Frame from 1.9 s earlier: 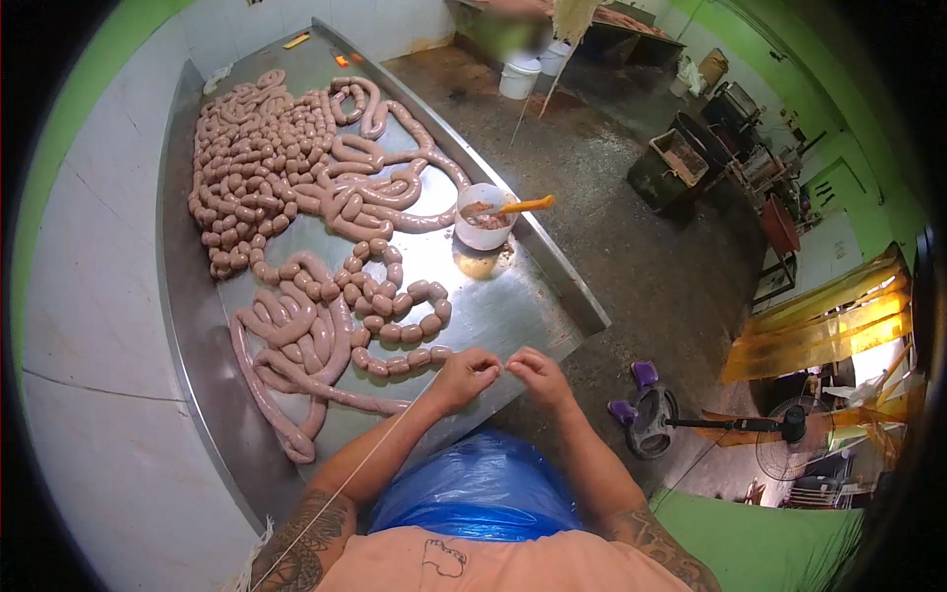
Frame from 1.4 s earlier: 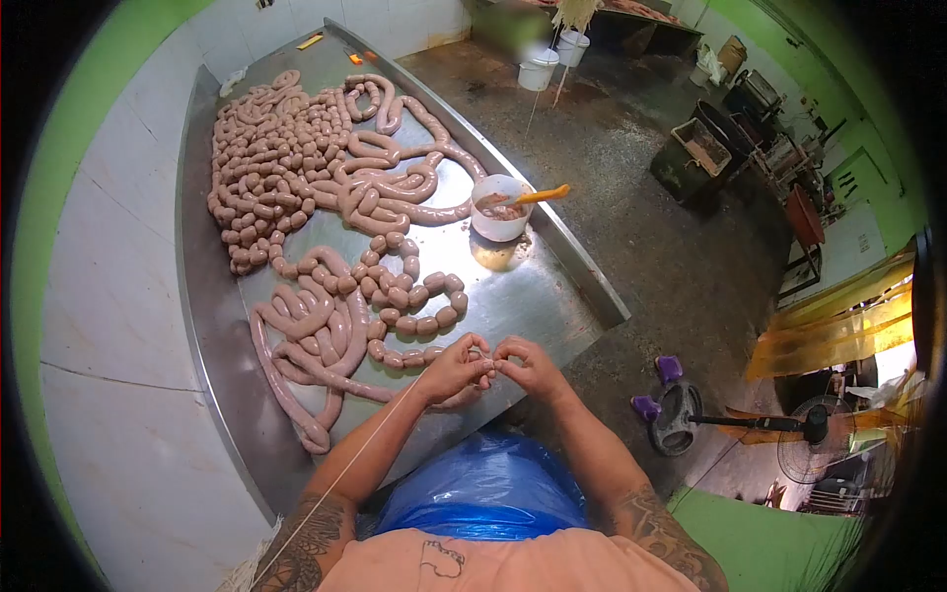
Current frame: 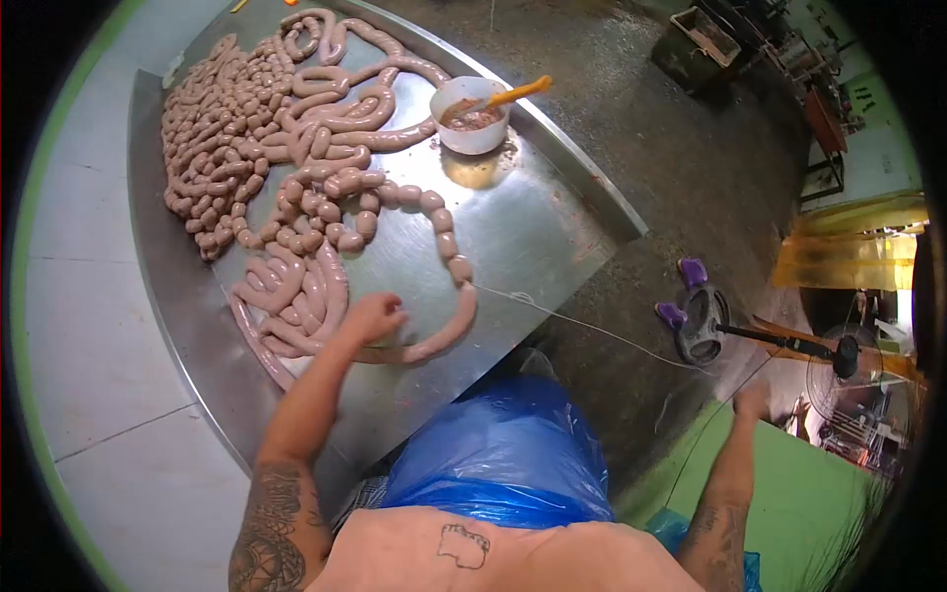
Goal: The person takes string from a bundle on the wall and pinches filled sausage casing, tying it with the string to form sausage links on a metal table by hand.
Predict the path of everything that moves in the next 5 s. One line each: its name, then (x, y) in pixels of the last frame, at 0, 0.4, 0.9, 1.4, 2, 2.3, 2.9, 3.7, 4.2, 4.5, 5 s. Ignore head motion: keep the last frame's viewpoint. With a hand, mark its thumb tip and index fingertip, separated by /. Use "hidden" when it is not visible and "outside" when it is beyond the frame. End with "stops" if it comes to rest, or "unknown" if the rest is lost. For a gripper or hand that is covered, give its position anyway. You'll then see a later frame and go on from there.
long partly linked sausage: (447, 246) (437, 260) (468, 285) (431, 274) (467, 274) (461, 275) (475, 290) (460, 297) (465, 292) (475, 282) (468, 258)
white string: (592, 327) (527, 290) (604, 328) (456, 326) (625, 401) (451, 359) (509, 353) (599, 338) (533, 314) (606, 329) (653, 318)
left hand: (405, 313)/(396, 299) (470, 323)/(465, 328) (498, 321)/(498, 321) (466, 323)/(470, 320) (487, 334)/(477, 320) (489, 340)/(480, 332) (518, 317)/(520, 324) (503, 325)/(499, 334) (506, 310)/(512, 325) (510, 302)/(511, 312) (510, 307)/(500, 291)
right hand: (743, 378)/(748, 374) (640, 292)/(616, 281) (576, 339)/(561, 321) (451, 309)/(442, 316) (768, 474)/(772, 473) (503, 341)/(488, 335) (704, 353)/(701, 345) (748, 360)/(747, 355) (583, 291)/(572, 283) (686, 330)/(685, 321) (761, 366)/(764, 358)

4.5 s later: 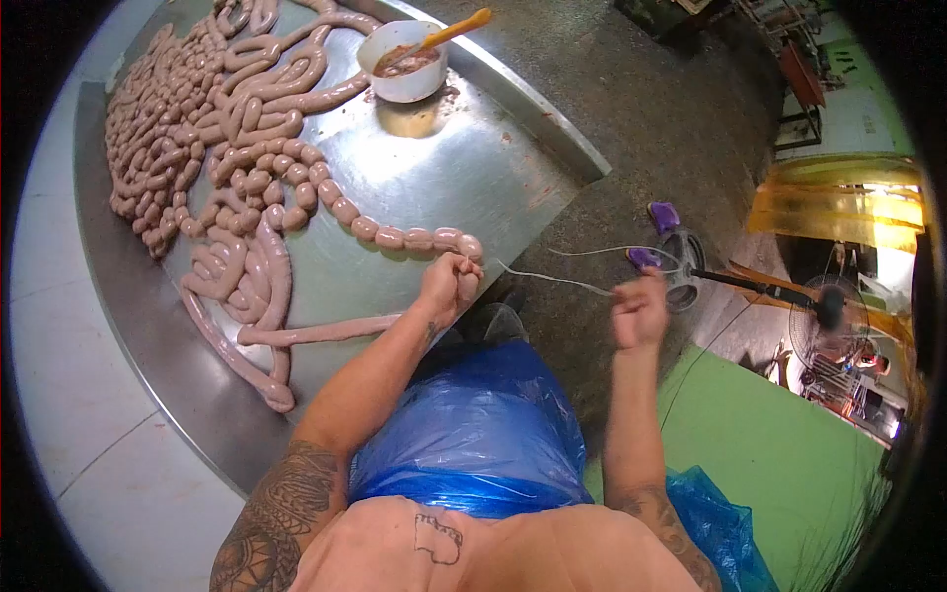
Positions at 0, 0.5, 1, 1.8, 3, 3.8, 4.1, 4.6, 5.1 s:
long partly linked sausage: (419, 240) (410, 214) (386, 220) (407, 231) (375, 235) (346, 194) (346, 220) (323, 235) (359, 211)
white string: (570, 281) (621, 268) (424, 256) (486, 273) (580, 324) (602, 212) (431, 229) (411, 253) (593, 238)
left hand: (458, 259)/(459, 269) (460, 264)/(447, 247) (451, 249)/(450, 260) (451, 282)/(444, 272) (323, 172)/(319, 175) (356, 363)/(338, 344) (388, 271)/(370, 266) (370, 270)/(381, 281) (391, 247)/(397, 253)
right hand: (661, 279)/(659, 270) (751, 325)/(754, 315) (428, 234)/(412, 235) (486, 323)/(473, 305) (727, 415)/(727, 415) (833, 261)/(835, 251) (694, 267)/(697, 225) (350, 265)/(341, 270) (854, 275)/(853, 263)

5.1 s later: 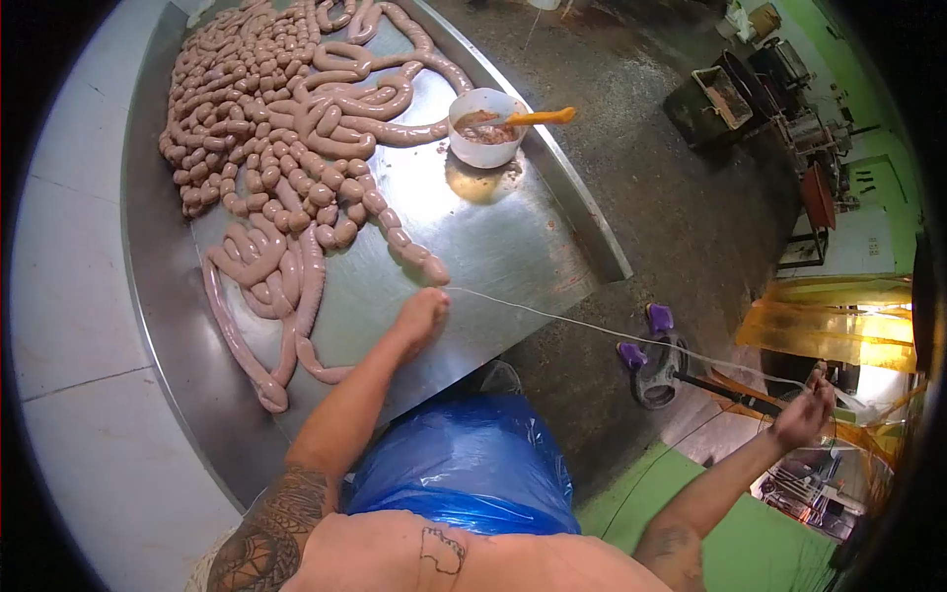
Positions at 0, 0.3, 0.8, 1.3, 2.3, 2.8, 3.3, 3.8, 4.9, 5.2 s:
long partly linked sausage: (414, 255) (417, 255) (397, 265) (437, 263) (454, 259) (445, 264) (436, 271) (440, 271) (451, 281) (445, 272)
white string: (607, 332) (423, 331) (471, 308) (529, 312) (534, 330) (454, 326) (547, 360) (553, 333) (584, 373) (525, 327)
left hand: (434, 296)/(437, 303) (439, 325)/(428, 305) (446, 309)/(448, 325) (451, 321)/(449, 306) (483, 328)/(484, 308) (478, 322)/(477, 338) (493, 310)/(492, 325) (479, 301)/(486, 311) (498, 319)/(498, 332) (457, 321)/(452, 319)
right hand: (817, 389)/(818, 379) (454, 328)/(440, 309) (501, 310)/(500, 306) (507, 361)/(482, 350) (547, 394)/(533, 377) (454, 296)/(431, 296) (613, 375)/(623, 362) (634, 350)/(635, 345) (671, 428)/(668, 424) (500, 367)/(492, 351)

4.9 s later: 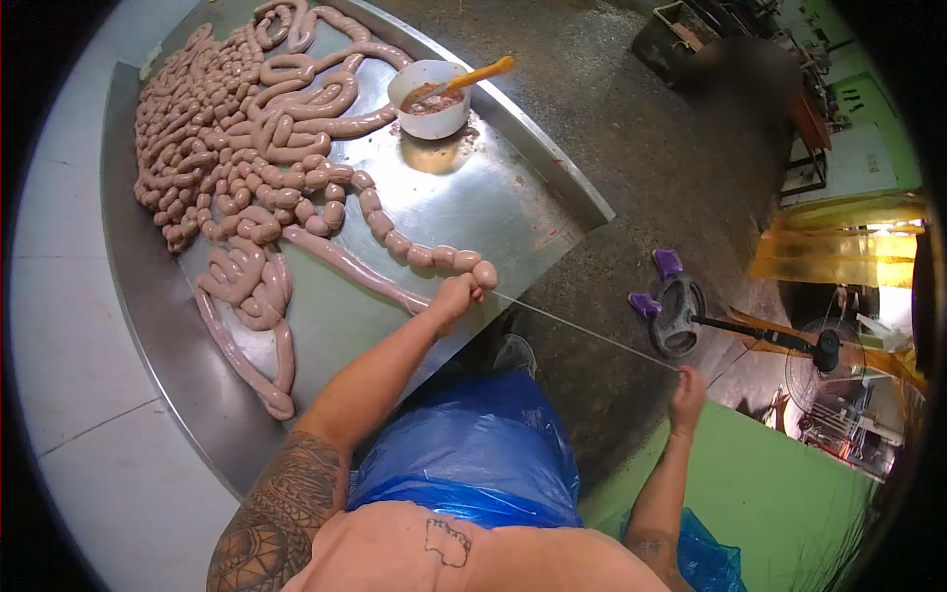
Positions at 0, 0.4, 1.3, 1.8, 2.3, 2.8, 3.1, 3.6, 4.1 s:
long partly linked sausage: (422, 256) (416, 248) (435, 240) (413, 246) (436, 232) (432, 224) (429, 224) (457, 223) (429, 224)
white string: (583, 329) (492, 286) (568, 294) (476, 293) (602, 296) (465, 284) (546, 296) (520, 298) (478, 316)
left hand: (477, 285)/(480, 299) (435, 295)/(431, 294) (507, 293)/(504, 297) (481, 276)/(487, 288) (504, 282)/(495, 272) (492, 290)/(496, 303) (495, 268)/(496, 283) (493, 306)/(487, 290) (476, 308)/(477, 321)
right hand: (686, 375)/(683, 371) (475, 334)/(462, 318) (604, 285)/(599, 259) (472, 264)/(465, 266) (722, 345)/(722, 343) (469, 261)/(450, 258) (605, 312)/(601, 307) (545, 302)/(545, 283) (489, 307)/(484, 305)

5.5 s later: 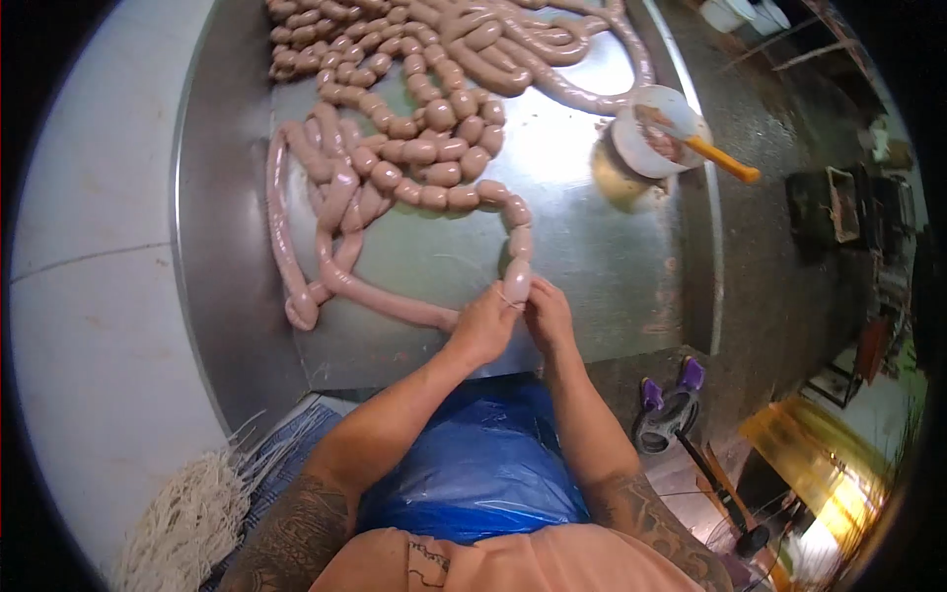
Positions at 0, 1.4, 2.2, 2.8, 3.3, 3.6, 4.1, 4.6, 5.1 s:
white string: (507, 300) (557, 319) (613, 326) (624, 337) (603, 352) (610, 358) (604, 372) (622, 388) (638, 362)
white string: hidden hidden hidden hidden hidden hidden (200, 488) (400, 418) (483, 457)
left hand: (515, 302)/(504, 295) (539, 313)/(531, 327) (293, 435)/(288, 425) (228, 470)/(225, 453) (212, 480)/(208, 472) (213, 455)/(215, 445) (199, 475)/(198, 469) (559, 356)/(561, 358) (662, 375)/(664, 377)
right hand: (518, 282)/(509, 272) (579, 335)/(568, 334) (660, 339)/(661, 333) (665, 349)/(666, 347) (645, 371)/(642, 361) (656, 375)/(655, 369) (645, 396)/(644, 390) (647, 384)/(644, 354) (644, 373)/(635, 359)

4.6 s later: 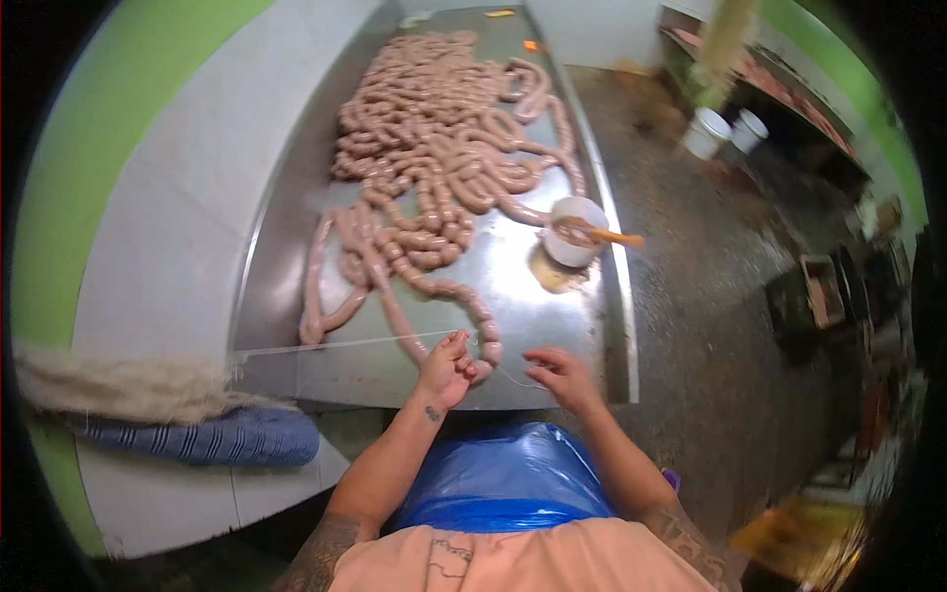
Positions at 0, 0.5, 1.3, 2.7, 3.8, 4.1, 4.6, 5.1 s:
long partly linked sausage: (465, 295) (465, 295) (465, 295) (465, 295) (434, 300) (436, 309) (453, 289) (478, 305)
white string: (512, 377) (520, 352) hidden (464, 332) (431, 341) (480, 381) (503, 387) (524, 389)
white string: (355, 343) (391, 352) (668, 497) (452, 365) (415, 336) (507, 405) (556, 442) (654, 477)
left hand: (457, 331)/(460, 335) (519, 338)/(524, 343) (563, 386)/(569, 386) (467, 331)/(470, 334) (453, 274)/(459, 270) (426, 238)/(428, 233) (391, 200)/(393, 191) (427, 371)/(423, 352)
right hand: (532, 375)/(529, 353) (524, 360)/(519, 352) outside (480, 337)/(484, 334) (450, 338)/(452, 339) (529, 406)/(544, 397) (579, 470)/(584, 462) (764, 529)/(773, 518)

